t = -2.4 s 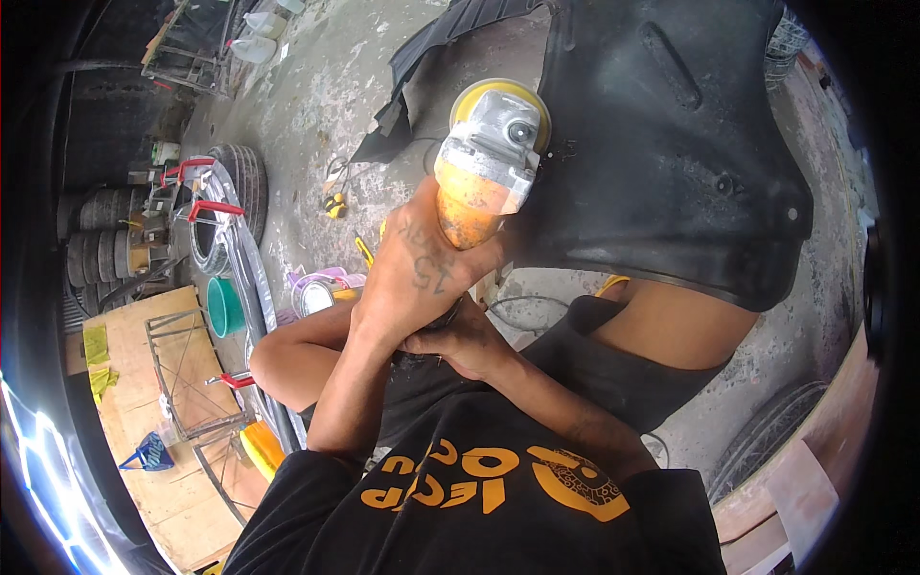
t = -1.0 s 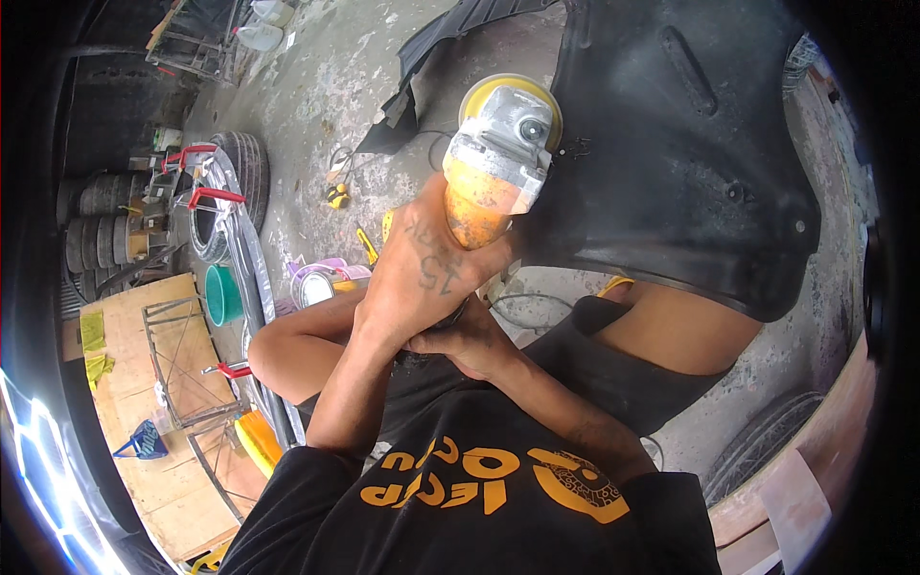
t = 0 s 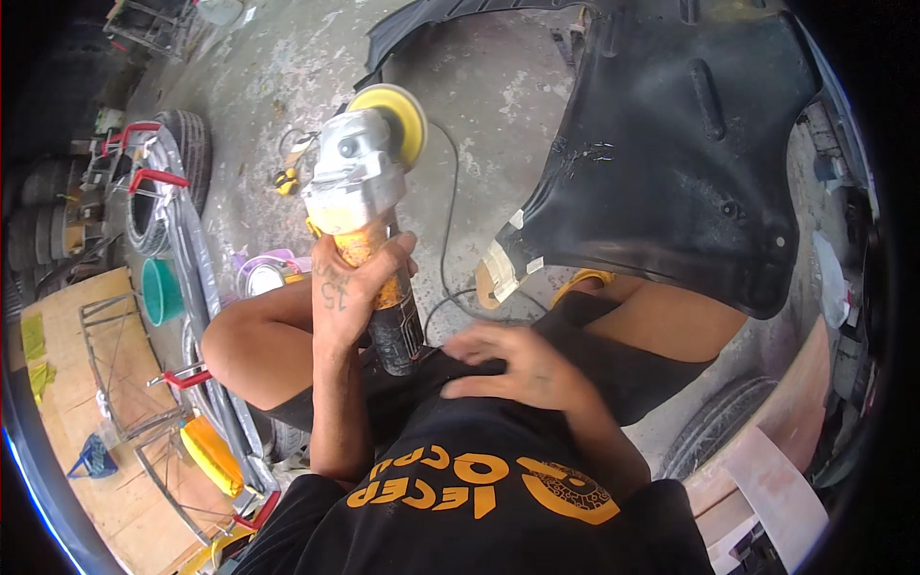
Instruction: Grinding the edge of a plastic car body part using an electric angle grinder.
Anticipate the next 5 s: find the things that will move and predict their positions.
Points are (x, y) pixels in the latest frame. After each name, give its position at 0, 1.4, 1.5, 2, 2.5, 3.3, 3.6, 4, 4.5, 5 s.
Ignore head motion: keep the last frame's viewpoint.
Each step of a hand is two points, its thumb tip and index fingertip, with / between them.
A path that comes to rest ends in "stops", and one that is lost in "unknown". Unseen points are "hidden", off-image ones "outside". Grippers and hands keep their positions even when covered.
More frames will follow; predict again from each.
orange angle grinder with yellow disc: (362, 218) (498, 192) (497, 191) (498, 196) (498, 197) (495, 193) (497, 194) (492, 192) (498, 193) (475, 185)
left hand: (407, 246)/(397, 232) (515, 248)/(489, 194) (512, 247)/(485, 195) (518, 251)/(488, 200) (516, 252)/(485, 203) (512, 248)/(485, 200) (516, 246)/(485, 198) (513, 248)/(485, 200) (513, 247)/(491, 197) (498, 241)/(475, 197)
right hand: (452, 386)/(451, 340) (498, 277)/(506, 246) (498, 277)/(504, 248) (496, 277)/(504, 245) (497, 275)/(505, 243) (499, 274)/(505, 241) (502, 272)/(505, 244) (501, 276)/(508, 244) (501, 275)/(505, 241) (509, 273)/(515, 238)

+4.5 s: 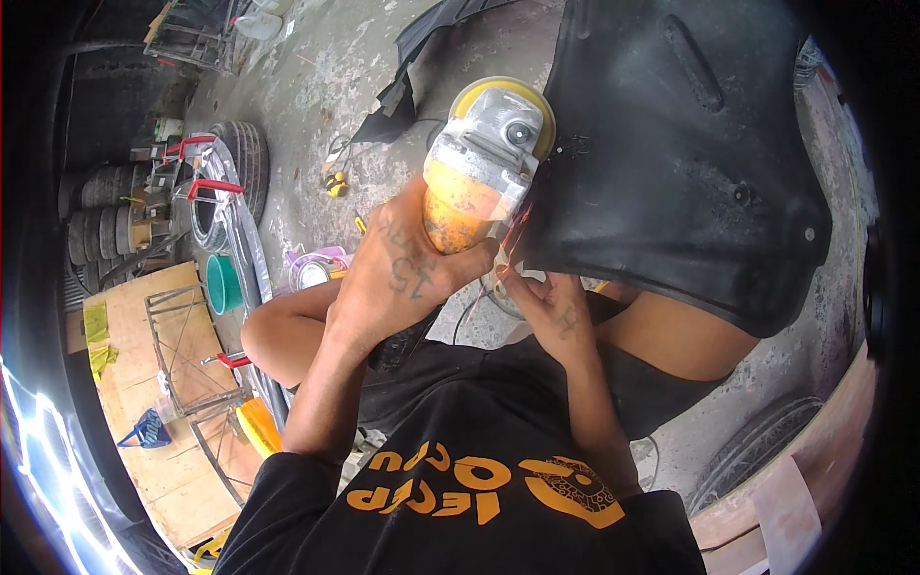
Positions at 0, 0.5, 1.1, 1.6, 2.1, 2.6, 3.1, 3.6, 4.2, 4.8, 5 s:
orange angle grinder with yellow disc: (470, 197) (447, 191) (387, 220) (396, 218) (402, 207) (418, 226) (500, 185) (510, 193) (494, 191) (495, 198) (495, 198)
black plastic car body panel: (664, 122) (664, 122) (661, 109) (661, 107) stops
left hand: (483, 248)/(468, 201) (470, 243)/(453, 201) (428, 236)/(428, 216) (438, 225)/(445, 209) (415, 190)/(432, 175) (426, 210)/(453, 190) (479, 208)/(487, 221) (484, 213)/(484, 219) (537, 120)/(556, 137) (510, 107)/(539, 117) (546, 109)/(564, 107)
right hand: (501, 275)/(509, 241) (505, 273)/(515, 238) (593, 242)/(603, 192) (604, 262)/(610, 203) (495, 303)/(506, 278) (479, 304)/(488, 284) (511, 242)/(540, 219) (521, 253)/(540, 230) (511, 255)/(529, 227) (578, 281)/(584, 233) (625, 238)/(619, 193)

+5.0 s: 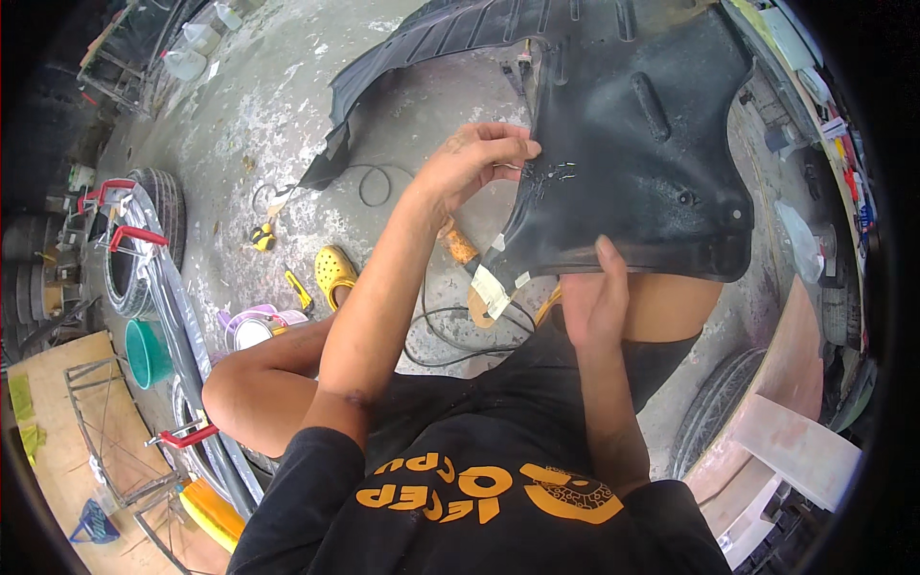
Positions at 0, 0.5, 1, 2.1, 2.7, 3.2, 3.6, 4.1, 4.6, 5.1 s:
orange angle grinder with yellow disc: (457, 241) (457, 241) (457, 241) (457, 241) (457, 241) (457, 241) (457, 241) (457, 241) (453, 241) (432, 241)
black plastic car body panel: (622, 135) (620, 135) (620, 134) (639, 158) (638, 158) (634, 165) (632, 165) (619, 134) stops
left hand: (527, 143)/(533, 143) (538, 162)/(544, 158) (538, 164)/(534, 159) (539, 211)/(549, 191) (543, 214)/(553, 195) (535, 215)/(543, 201) (535, 217)/(543, 204) (410, 247)/(411, 252) (473, 240)/(464, 252) (445, 243)/(444, 243)
right hand: (603, 245)/(587, 211) (570, 257)/(567, 224) (567, 251)/(560, 220) (553, 165)/(557, 147) (556, 170)/(567, 154) (554, 173)/(561, 148) (558, 179)/(562, 148) (519, 430)/(514, 406) (478, 385)/(481, 368) (471, 379)/(475, 361)

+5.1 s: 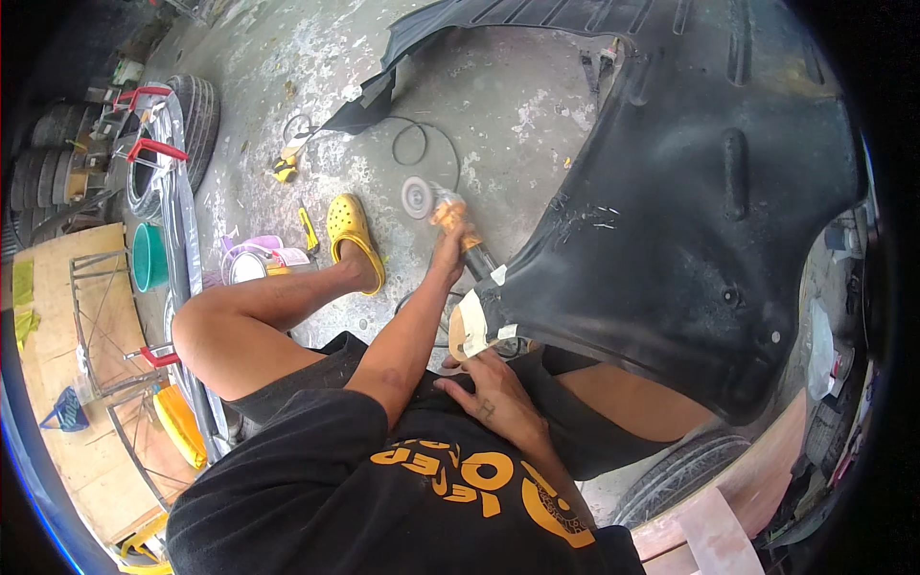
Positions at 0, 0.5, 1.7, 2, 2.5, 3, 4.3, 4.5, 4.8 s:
orange angle grinder with yellow disc: (451, 221) (305, 355) outside outside (527, 516) (565, 405) (571, 416) (573, 417) (582, 429)
left hand: (468, 224)/(468, 222) (360, 217)/(372, 194) (293, 300)/(296, 249) (370, 290)/(359, 271) (440, 302)/(426, 271) (452, 319)/(435, 264) (463, 322)/(442, 262) stops
right hand: (442, 385)/(453, 367) (405, 396)/(423, 341) (337, 349)/(346, 282) (337, 357)/(345, 287) (344, 370)/(347, 299) (335, 388)/(341, 313) (332, 385)/(341, 306) (331, 383)/(341, 308) (336, 377)/(342, 313)

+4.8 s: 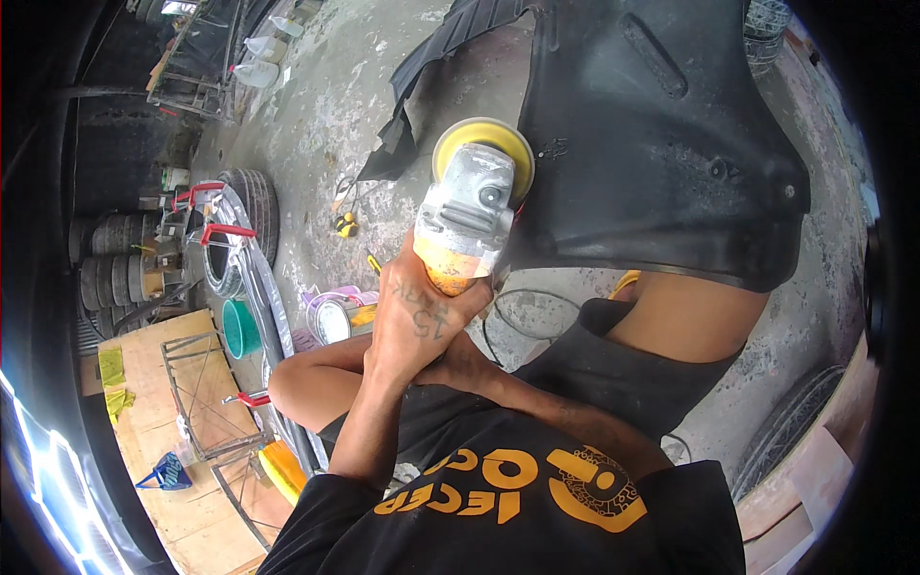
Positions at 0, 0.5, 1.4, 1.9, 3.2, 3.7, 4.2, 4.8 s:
right hand: (401, 369)/(398, 314) (406, 361)/(401, 313) (405, 378)/(395, 313) (409, 349)/(400, 310) (411, 373)/(399, 312) (402, 395)/(395, 315) (400, 385)/(397, 315) (401, 382)/(401, 309)

